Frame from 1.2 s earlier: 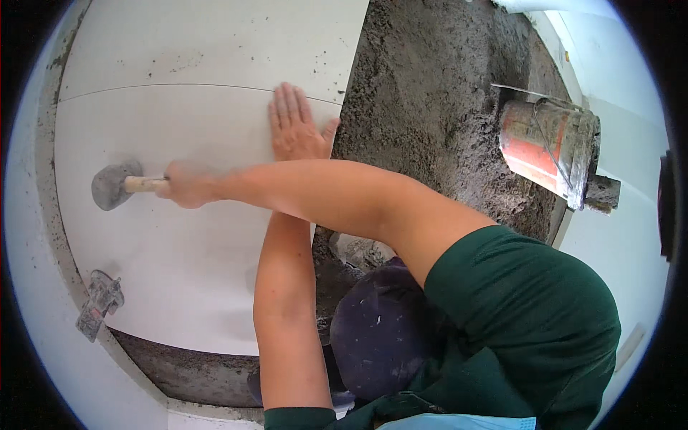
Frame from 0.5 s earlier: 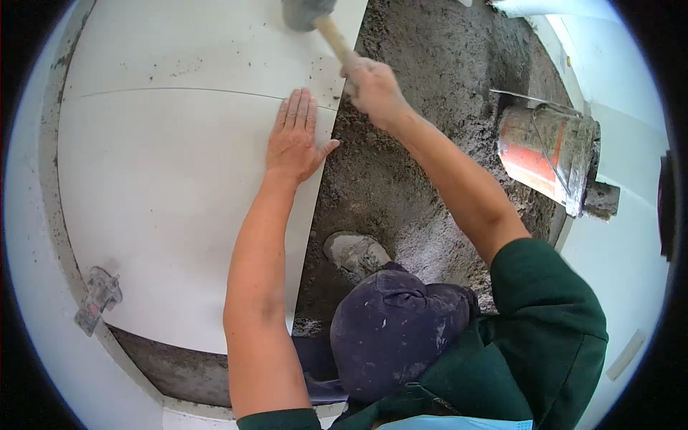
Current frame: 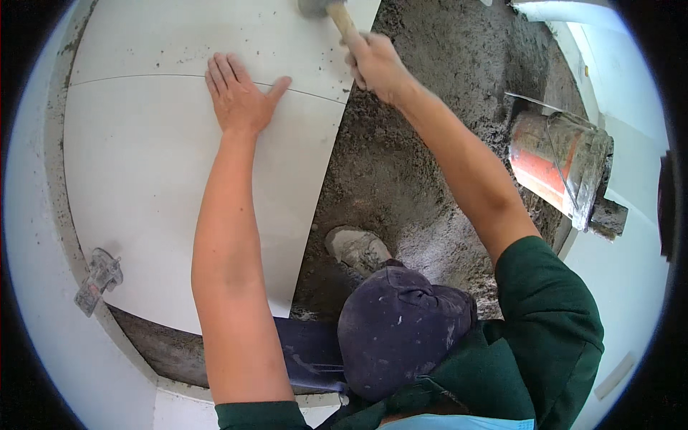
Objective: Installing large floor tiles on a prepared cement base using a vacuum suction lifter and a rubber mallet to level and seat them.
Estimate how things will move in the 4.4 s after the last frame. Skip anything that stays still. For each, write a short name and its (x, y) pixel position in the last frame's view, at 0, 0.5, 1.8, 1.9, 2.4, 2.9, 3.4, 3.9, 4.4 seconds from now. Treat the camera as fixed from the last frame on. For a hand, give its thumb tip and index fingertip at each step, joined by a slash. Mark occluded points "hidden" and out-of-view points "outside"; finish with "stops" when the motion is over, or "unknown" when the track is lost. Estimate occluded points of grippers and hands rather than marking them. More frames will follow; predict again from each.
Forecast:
rubber mallet with wooden handle: (335, 13) (270, 4) (367, 11) (363, 11) (464, 34) (418, 23) (365, 46) (222, 223) (204, 291)
right hand: (342, 33)/(337, 49) (268, 6)/(273, 20) (379, 26)/(375, 32) (359, 19)/(352, 32) (449, 35)/(417, 45) (422, 24)/(400, 35) (364, 69)/(357, 92) (267, 221)/(275, 208) (234, 273)/(245, 261)

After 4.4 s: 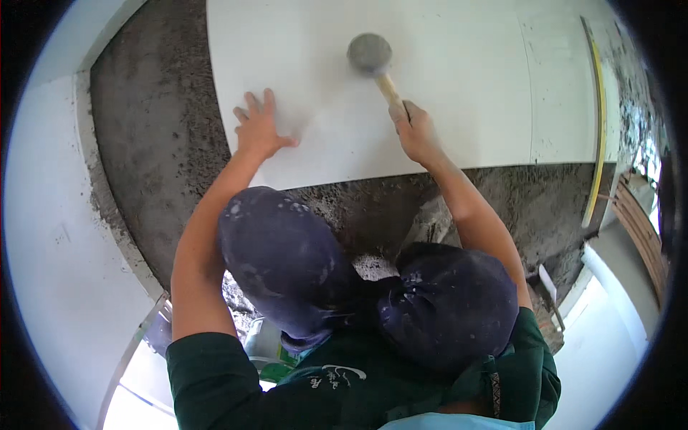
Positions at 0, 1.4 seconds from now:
rubber mallet with wooden handle: (381, 75) (313, 19)
left hand: (292, 145)/(265, 91) (248, 247)/(241, 228)
right hand: (396, 110)/(399, 119) (440, 318)/(438, 322)

